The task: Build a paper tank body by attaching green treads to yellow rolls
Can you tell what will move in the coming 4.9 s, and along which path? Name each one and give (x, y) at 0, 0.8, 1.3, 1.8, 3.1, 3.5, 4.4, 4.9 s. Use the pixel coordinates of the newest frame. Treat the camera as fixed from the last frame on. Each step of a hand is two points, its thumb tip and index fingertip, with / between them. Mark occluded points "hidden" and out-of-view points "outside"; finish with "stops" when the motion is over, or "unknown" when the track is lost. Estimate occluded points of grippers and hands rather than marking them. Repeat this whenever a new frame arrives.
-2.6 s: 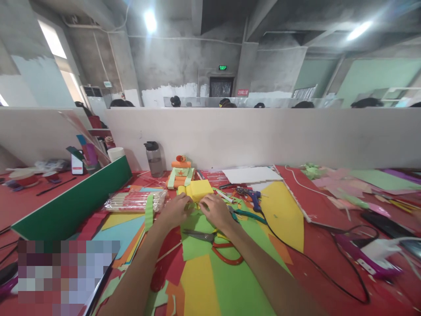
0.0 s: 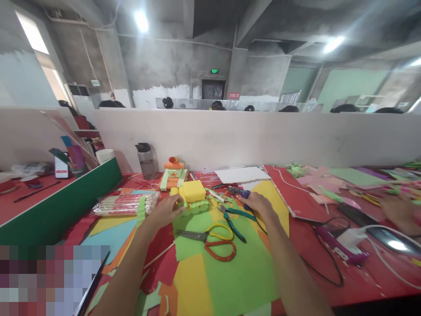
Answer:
blue hot glue gun: (243, 194) (250, 177) (238, 182) (243, 179) (233, 183) (207, 197) (203, 199) (204, 199)
right hand: (240, 197)/(249, 201) (246, 187)/(248, 191) (239, 193)/(238, 195) (236, 183)/(238, 192) (231, 186)/(227, 194) (204, 201)/(206, 208) (200, 203)/(202, 209) (200, 202)/(202, 210)

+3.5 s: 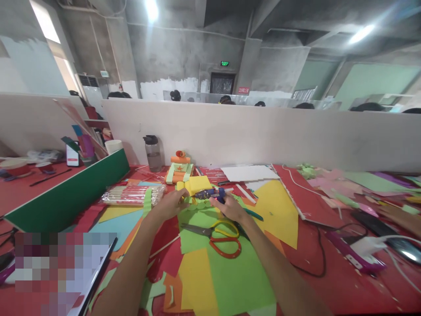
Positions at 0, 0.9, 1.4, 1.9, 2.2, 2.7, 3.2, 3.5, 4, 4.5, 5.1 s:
blue hot glue gun: (214, 194) (211, 195) (211, 196) (211, 196) (212, 195) (217, 191) (244, 179) (245, 182) (248, 191) stops
right hand: (211, 198)/(212, 205) (207, 199)/(208, 206) (207, 199)/(208, 206) (207, 201)/(205, 204) (208, 199)/(207, 204) (214, 195)/(214, 205) (236, 194)/(237, 195) (245, 193)/(250, 195) (247, 195)/(253, 193) (199, 204)/(198, 199) (199, 200)/(197, 199)

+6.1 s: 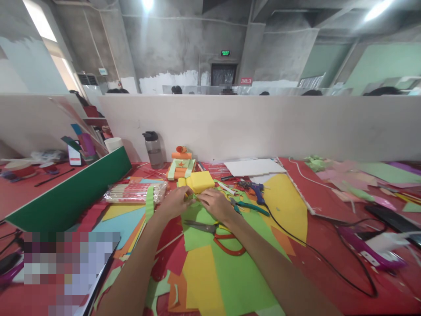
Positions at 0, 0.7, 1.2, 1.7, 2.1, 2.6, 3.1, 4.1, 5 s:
left hand: (195, 199)/(192, 197) (194, 200)/(192, 197) (194, 201)/(192, 196) (195, 202)/(192, 196) (196, 194)/(194, 193) (199, 195)/(194, 191) (199, 194)/(196, 190) (196, 195)/(197, 193) (201, 197)/(201, 194)
right hand: (200, 200)/(195, 199) (199, 201)/(194, 200) (207, 197)/(201, 194) (200, 201)/(196, 196) (200, 201)/(200, 198) (208, 197)/(207, 197) (205, 196)/(202, 192) stops

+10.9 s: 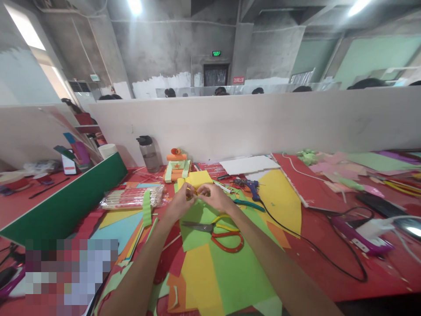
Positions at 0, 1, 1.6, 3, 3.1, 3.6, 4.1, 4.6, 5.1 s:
left hand: (198, 199)/(194, 192) (195, 194)/(193, 189) (184, 184)/(185, 184) (192, 198)/(197, 193) (192, 198)/(197, 195) (192, 198)/(194, 193) (190, 195)/(192, 196) stops
right hand: (199, 196)/(198, 194) (199, 198)/(197, 194) (197, 200)/(197, 197) (215, 192)/(210, 188) (216, 191)/(211, 187) (216, 195)/(211, 188) stops

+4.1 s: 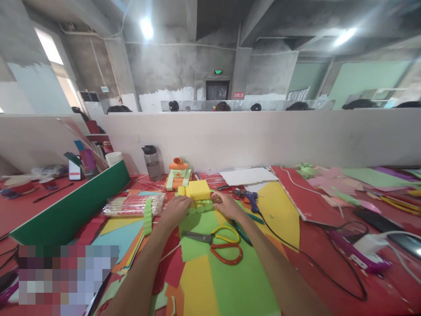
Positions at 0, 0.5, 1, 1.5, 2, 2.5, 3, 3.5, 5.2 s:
left hand: (190, 204)/(192, 206) (192, 205)/(192, 206) (191, 207)/(193, 207) (186, 208)/(186, 200) (190, 207)/(190, 204) (192, 208)/(193, 204) (193, 206)/(195, 204) (193, 207)/(196, 209) (187, 199)/(184, 195)
right hand: (215, 205)/(211, 200) (215, 205)/(210, 200) (215, 205)/(211, 200) (210, 205)/(209, 200) (200, 207)/(195, 203) (200, 206)/(196, 203) (201, 206)/(197, 202) (199, 209)/(195, 203) (211, 195)/(212, 190)

